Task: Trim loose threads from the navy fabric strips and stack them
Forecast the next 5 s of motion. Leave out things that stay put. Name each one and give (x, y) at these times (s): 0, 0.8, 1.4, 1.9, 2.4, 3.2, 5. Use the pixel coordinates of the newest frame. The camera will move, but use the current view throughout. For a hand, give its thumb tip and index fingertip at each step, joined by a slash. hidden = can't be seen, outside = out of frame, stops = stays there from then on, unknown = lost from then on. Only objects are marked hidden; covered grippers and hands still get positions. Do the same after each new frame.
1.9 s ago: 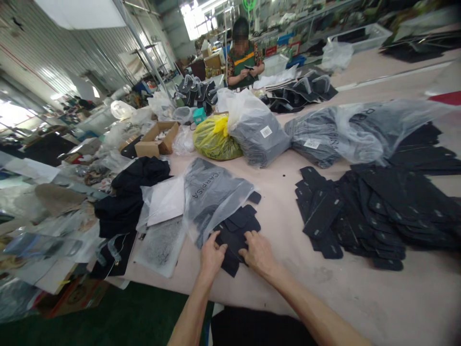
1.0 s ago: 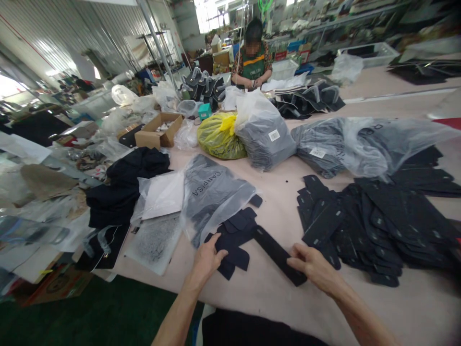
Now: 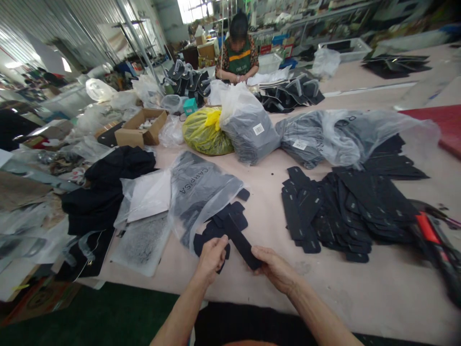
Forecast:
navy fabric strip: (241, 241) (250, 239) (276, 238) (271, 243) (277, 241) (284, 232) (307, 208)
navy fabric strip: hidden (238, 240) (252, 230) (254, 244) (244, 233) (275, 236) hidden
right hand: (251, 249)/(248, 258) (252, 264)/(255, 254) (268, 254)/(259, 261) (264, 252)/(249, 255) (281, 261)/(277, 252) (287, 244)/(285, 246) (275, 249)/(275, 254)

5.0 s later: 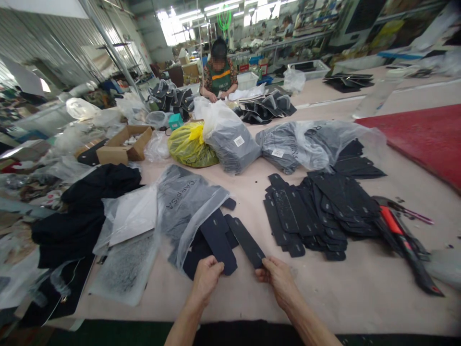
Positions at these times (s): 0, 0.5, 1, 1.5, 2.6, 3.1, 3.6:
navy fabric strip: (246, 241) (287, 216) (287, 216) (287, 216) hidden hidden hidden
navy fabric strip: (218, 244) (223, 243) (222, 234) (245, 242) (289, 214) hidden hidden
left hand: (222, 263)/(217, 271) (226, 264)/(221, 271) (226, 253)/(227, 255) unknown
right hand: (261, 258)/(262, 263) (262, 252)/(260, 251) (234, 259)/(228, 258) (253, 254)/(250, 258) (242, 263)/(242, 260) unknown

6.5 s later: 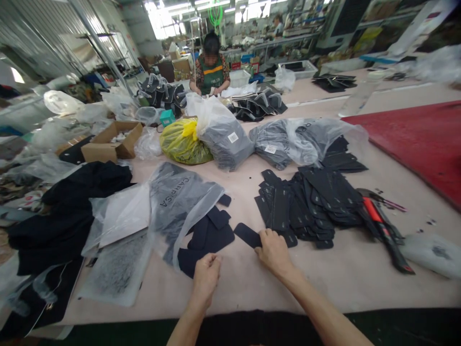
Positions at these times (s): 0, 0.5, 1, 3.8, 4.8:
navy fabric strip: (254, 239) (244, 237) (247, 241) (265, 246) (275, 300)
left hand: (223, 253)/(224, 261) (245, 240)/(242, 253) (236, 232)/(229, 244) (261, 227)/(262, 227) (252, 258)/(254, 257)
right hand: (260, 246)/(261, 240) (255, 252)/(245, 242) (268, 254)/(263, 255) (286, 264)/(279, 264) (262, 269)/(259, 265)

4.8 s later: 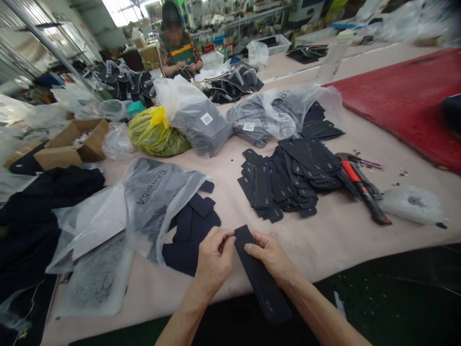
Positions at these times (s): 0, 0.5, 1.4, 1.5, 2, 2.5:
navy fabric strip: (261, 276) (266, 282) (285, 231) (276, 210) (269, 220) (269, 220)
left hand: (233, 239)/(236, 237) (240, 249)/(249, 245) (156, 281)/(161, 272) (148, 306)/(153, 303) outside (144, 330)/(148, 332)
right hand: (244, 248)/(242, 244) (250, 251)/(245, 249) (267, 208)/(267, 196) (266, 190)/(270, 176) (199, 255)/(197, 250) (201, 258)/(203, 264)

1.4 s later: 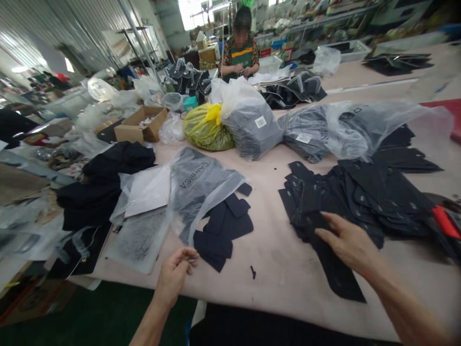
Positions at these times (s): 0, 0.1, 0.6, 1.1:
navy fabric strip: (335, 261) (328, 234) (319, 243) (319, 243)
left hand: (189, 258)/(193, 252) (178, 278)/(183, 277) (148, 339)/(147, 324) (166, 296)/(168, 300)
right hand: (317, 228)/(317, 215) (321, 209)/(327, 195) (227, 250)/(226, 245) (231, 254)/(232, 260)

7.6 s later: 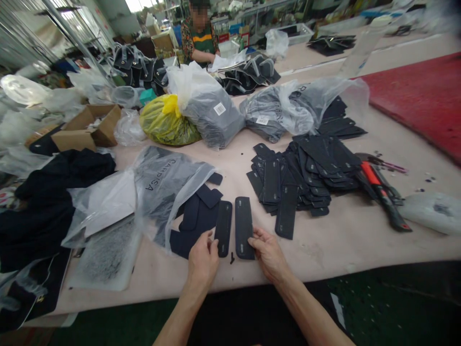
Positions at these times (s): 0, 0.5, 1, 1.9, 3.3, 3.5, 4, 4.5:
navy fabric strip: (244, 228) (236, 229) (238, 228) (280, 180) (289, 181) stops
navy fabric strip: (223, 228) (224, 221) (237, 230) (280, 182) hidden hidden hidden hidden
navy fabric strip: (181, 243) (181, 243) (181, 243) (181, 243) (181, 243) (181, 243) (182, 250) (190, 249)
left hand: (216, 241)/(214, 234) (226, 236)/(224, 233) (234, 237)/(233, 235) (180, 256)/(186, 237) (185, 256)/(188, 237) (183, 255)/(188, 238) (179, 250)/(179, 255) (192, 263)/(201, 260)
right hand: (247, 240)/(246, 229) (240, 239)/(237, 233) (242, 240)/(245, 228) (275, 196)/(285, 179) (271, 217)/(276, 216) (235, 239)/(238, 233) (205, 250)/(201, 255) (220, 254)/(215, 257)

